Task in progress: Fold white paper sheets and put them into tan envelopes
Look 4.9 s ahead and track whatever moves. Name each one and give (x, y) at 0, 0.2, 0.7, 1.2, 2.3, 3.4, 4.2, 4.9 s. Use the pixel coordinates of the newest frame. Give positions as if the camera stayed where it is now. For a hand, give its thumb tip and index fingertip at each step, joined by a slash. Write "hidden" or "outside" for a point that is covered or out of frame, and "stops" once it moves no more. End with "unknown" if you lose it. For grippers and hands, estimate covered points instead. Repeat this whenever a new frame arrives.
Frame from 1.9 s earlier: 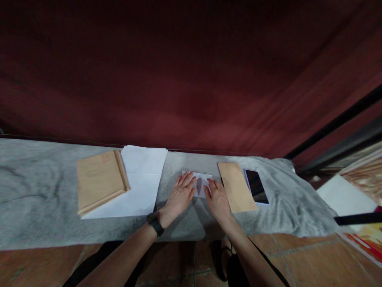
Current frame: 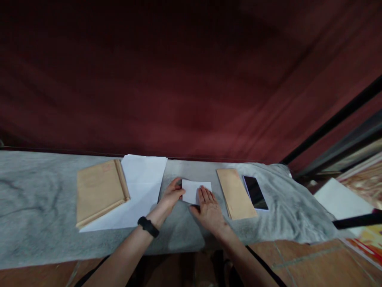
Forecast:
left hand: (185, 191)/(182, 178) (185, 180)/(183, 174) (189, 193)/(193, 182) (181, 187)/(187, 181) (187, 201)/(183, 187) (198, 216)/(194, 197) (186, 201)/(182, 188) (193, 201)/(195, 188)
right hand: (193, 207)/(198, 190) (203, 194)/(198, 186) (213, 187)/(210, 187) (209, 201)/(208, 205) (201, 201)/(206, 188) (199, 211)/(202, 194) (202, 209)/(206, 192) (198, 200)/(199, 188)

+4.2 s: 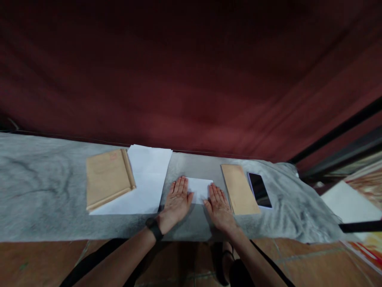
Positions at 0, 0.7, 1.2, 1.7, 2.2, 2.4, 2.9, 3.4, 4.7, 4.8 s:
left hand: (190, 193)/(186, 180) (196, 194)/(198, 182) (189, 188)/(189, 177) (187, 181)/(190, 181) (186, 191)/(192, 194) (182, 200)/(191, 201) (197, 199)/(199, 185) (190, 194)/(186, 181) (191, 200)/(188, 184) (191, 199)/(187, 184)
right hand: (205, 202)/(209, 186) (201, 193)/(203, 182) (208, 192)/(211, 180) (209, 188)/(207, 176) (215, 194)/(207, 192) (212, 204)/(205, 202) (198, 197)/(200, 184) (204, 198)/(209, 184) (204, 203)/(209, 188) (204, 203)/(210, 188)

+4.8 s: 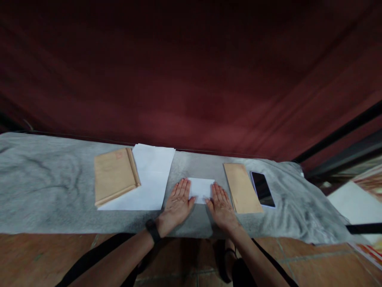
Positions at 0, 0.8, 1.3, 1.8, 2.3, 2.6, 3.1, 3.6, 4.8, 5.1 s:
folded white paper sheet: (201, 191) (198, 190) (206, 184) (202, 193) stops
left hand: (193, 197)/(190, 182) (189, 183)/(191, 177) (197, 176)/(197, 177) (188, 199)/(195, 203) (189, 207)/(201, 202) (192, 214)/(200, 206) (204, 221)/(202, 197) (200, 214)/(202, 197) (195, 201)/(196, 186) (198, 205)/(195, 184)
right hand: (207, 201)/(212, 186) (207, 199)/(213, 185) (218, 189)/(226, 173) (221, 197)/(209, 191) (199, 205)/(198, 191) (203, 203)/(203, 189) (209, 205)/(203, 195) (210, 203)/(211, 188) (202, 202)/(206, 187) (206, 201)/(210, 187)

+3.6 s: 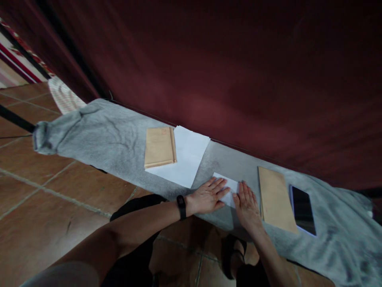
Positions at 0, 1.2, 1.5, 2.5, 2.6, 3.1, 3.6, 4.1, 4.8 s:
left hand: (225, 206)/(230, 190) (222, 192)/(225, 178) (224, 196)/(224, 176) (224, 197)/(222, 176) (224, 197)/(221, 175) (219, 189)/(216, 172) (226, 201)/(231, 187) (226, 198)/(227, 180) (226, 202)/(226, 179)
right hand: (236, 199)/(240, 185) (229, 195)/(235, 183) (232, 195)/(240, 184) (229, 199)/(236, 185) (231, 199)/(238, 185) (235, 199)/(241, 187) (232, 196)/(237, 182) (229, 197)/(234, 183) (237, 194)/(243, 183)

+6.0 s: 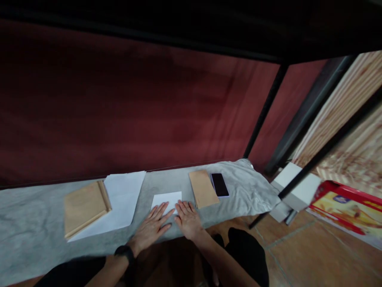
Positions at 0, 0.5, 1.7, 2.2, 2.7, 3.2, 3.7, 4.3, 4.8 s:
left hand: (170, 227)/(174, 211) (170, 227)/(168, 211) (168, 211)/(164, 202) (164, 210)/(158, 201) (164, 210)/(157, 201) (166, 211)/(160, 201) (170, 218)/(169, 206) (197, 210)/(197, 199) (199, 208)/(200, 201)
right hand: (175, 219)/(176, 206) (178, 222)/(179, 209) (174, 209)/(177, 199) (174, 206)/(176, 196) (179, 195)/(182, 187) (179, 199)/(180, 189) (192, 206)/(189, 197) (221, 210)/(219, 202) (218, 208)/(218, 202)

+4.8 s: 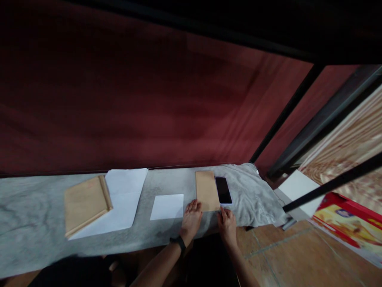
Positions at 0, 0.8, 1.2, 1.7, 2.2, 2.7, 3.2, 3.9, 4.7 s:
left hand: (200, 213)/(201, 205) (197, 214)/(200, 206) (169, 220)/(173, 205) (171, 212)/(170, 200) (167, 213)/(164, 200) (157, 222)/(165, 212) (157, 205)/(159, 205) (158, 215)/(159, 202) (172, 218)/(169, 204)
right hand: (220, 214)/(219, 208) (222, 216)/(221, 207) (171, 219)/(171, 206) (176, 220)/(179, 205) (177, 219)/(179, 205) (176, 220)/(179, 205) (181, 207)/(180, 209) (186, 200)/(186, 195) (177, 220)/(179, 205)

